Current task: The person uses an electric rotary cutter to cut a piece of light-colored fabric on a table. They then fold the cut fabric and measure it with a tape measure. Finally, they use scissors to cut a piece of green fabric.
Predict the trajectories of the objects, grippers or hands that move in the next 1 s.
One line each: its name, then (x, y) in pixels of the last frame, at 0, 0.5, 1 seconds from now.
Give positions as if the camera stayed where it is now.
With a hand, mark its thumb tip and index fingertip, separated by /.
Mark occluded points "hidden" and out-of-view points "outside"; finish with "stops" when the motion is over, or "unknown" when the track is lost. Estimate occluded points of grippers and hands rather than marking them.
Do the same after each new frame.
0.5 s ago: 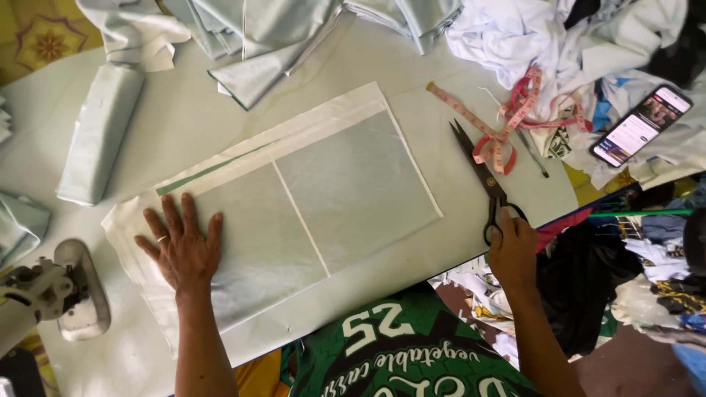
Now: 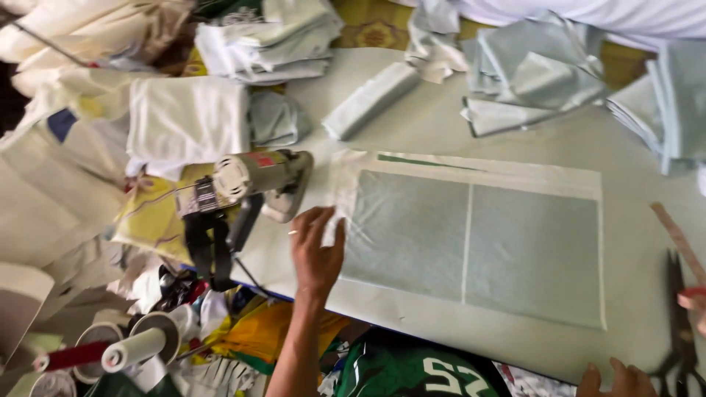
left hand: (342, 220)/(335, 208) (172, 218)/(169, 227) (192, 209)/(199, 211)
right hand: (595, 368)/(616, 357) (546, 320)/(563, 313) (517, 313)/(529, 309)

